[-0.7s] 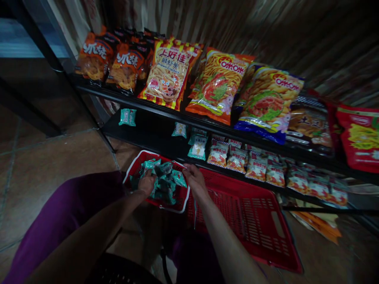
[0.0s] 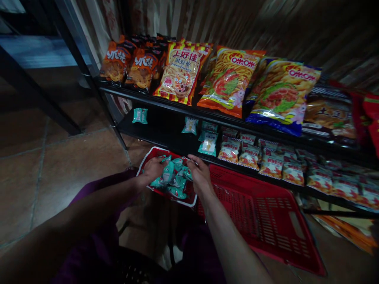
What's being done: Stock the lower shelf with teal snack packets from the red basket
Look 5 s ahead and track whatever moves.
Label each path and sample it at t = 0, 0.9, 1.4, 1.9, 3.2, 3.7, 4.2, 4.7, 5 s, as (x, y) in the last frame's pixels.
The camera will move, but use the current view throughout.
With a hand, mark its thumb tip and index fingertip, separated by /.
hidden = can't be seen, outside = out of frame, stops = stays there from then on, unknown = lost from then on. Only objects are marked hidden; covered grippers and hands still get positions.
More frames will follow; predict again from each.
teal snack packet: (168, 170) (181, 159) (182, 158) (182, 155) (186, 156) (187, 156) (192, 156) (188, 148) (185, 142)
left hand: (167, 162)/(166, 165) (176, 144)/(173, 149) (181, 154)/(180, 153) (183, 153)/(184, 150) (180, 164)/(182, 160) (179, 160)/(181, 158) (181, 159)/(181, 160) (180, 154)/(181, 153) (178, 151)/(179, 149)
right hand: (188, 161)/(188, 156) (187, 161)/(186, 158) (188, 158)/(187, 157) (189, 157)/(188, 154) (199, 147)/(201, 152) (200, 148)/(203, 150) (208, 150)/(210, 151) (207, 149)/(207, 151) (193, 154)/(192, 152)

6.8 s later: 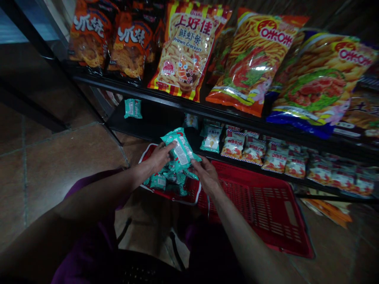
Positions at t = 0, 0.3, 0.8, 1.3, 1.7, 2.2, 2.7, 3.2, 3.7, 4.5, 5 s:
teal snack packet: (180, 149) (180, 150) (178, 150) (187, 156) (192, 159) (189, 161) (184, 165) (181, 161) (178, 167) (184, 160) (180, 158)
left hand: (177, 142)/(176, 143) (176, 141)/(175, 144) (178, 144)/(175, 143) (181, 148)/(182, 150) (183, 149)/(184, 151) (180, 148)/(181, 149) (177, 143)/(174, 148) (174, 143)/(172, 147) (177, 148)/(177, 151) (177, 143)/(176, 145) (175, 143)/(173, 144)
right hand: (193, 160)/(193, 156) (193, 162)/(195, 159) (190, 164)/(196, 153) (183, 166)/(192, 152) (194, 164)/(195, 154) (194, 165)/(190, 155) (190, 168)/(186, 158) (187, 168)/(186, 160) (184, 174)/(182, 164) (189, 165)/(187, 160) (188, 164)/(188, 159)

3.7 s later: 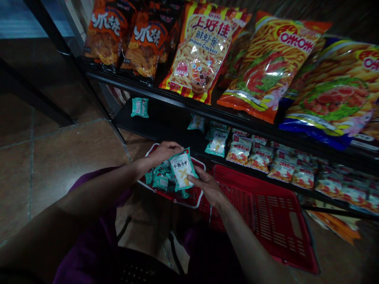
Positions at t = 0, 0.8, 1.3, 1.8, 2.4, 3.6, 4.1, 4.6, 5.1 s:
teal snack packet: (183, 169) (189, 162) (186, 160) (185, 154) (187, 150) (188, 151) (186, 150) (185, 153) (191, 154)
left hand: (183, 149)/(183, 152) (184, 144)/(182, 146) (181, 145)/(179, 145) (180, 139)/(180, 142) (188, 153)/(190, 152) (185, 150)/(191, 152) (185, 150)/(189, 148) (188, 153)/(186, 149) (189, 158)/(188, 153)
right hand: (189, 176)/(187, 165) (195, 168)/(192, 162) (193, 166)/(193, 161) (192, 168)/(194, 164) (191, 166)/(195, 162) (193, 167)/(197, 165) (190, 170)/(192, 167) (198, 165)/(196, 163) (199, 164)/(198, 162)

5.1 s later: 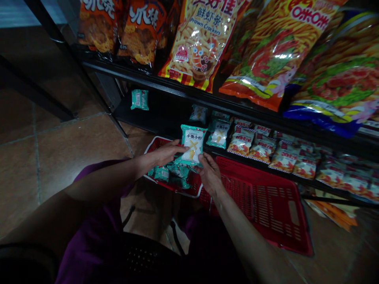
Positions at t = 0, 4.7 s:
teal snack packet: (192, 145) (196, 129)
left hand: (191, 150)/(189, 145) (195, 119)/(193, 115)
right hand: (200, 156)/(200, 154) (199, 126)/(199, 118)

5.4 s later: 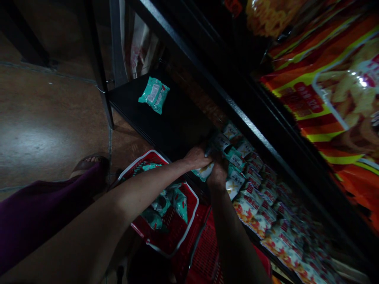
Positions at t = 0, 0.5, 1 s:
teal snack packet: (206, 166) (208, 163) (212, 161)
right hand: (212, 163)/(213, 153) (214, 171)/(215, 165) (212, 164)/(214, 159)

